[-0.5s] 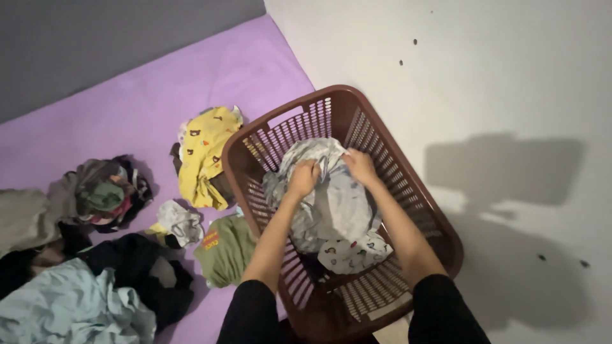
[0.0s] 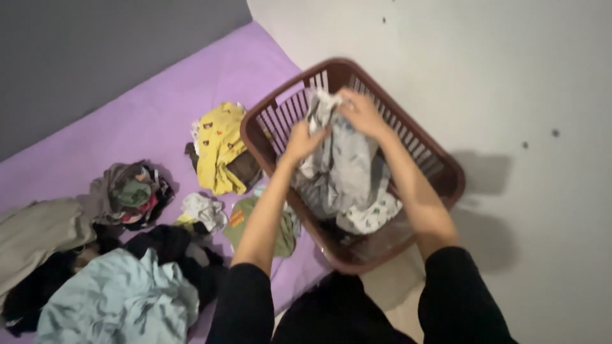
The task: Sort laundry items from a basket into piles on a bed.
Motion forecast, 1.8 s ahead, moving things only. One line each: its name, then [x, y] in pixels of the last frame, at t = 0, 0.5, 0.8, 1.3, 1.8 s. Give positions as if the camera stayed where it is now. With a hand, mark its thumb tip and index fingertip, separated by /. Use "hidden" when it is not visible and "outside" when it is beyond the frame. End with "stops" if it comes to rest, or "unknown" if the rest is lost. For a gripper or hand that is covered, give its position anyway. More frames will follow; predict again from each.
grey tie-dye shirt: [339, 153] [306, 129] [258, 108] [184, 153] [161, 209]
left hand: [330, 132]/[323, 113] [272, 93]/[272, 78] [174, 91]/[161, 73] [2, 240]/outside outside
right hand: [339, 110]/[336, 103] [332, 166]/[338, 148] [337, 104]/[322, 100] outside [126, 14]/[125, 29]

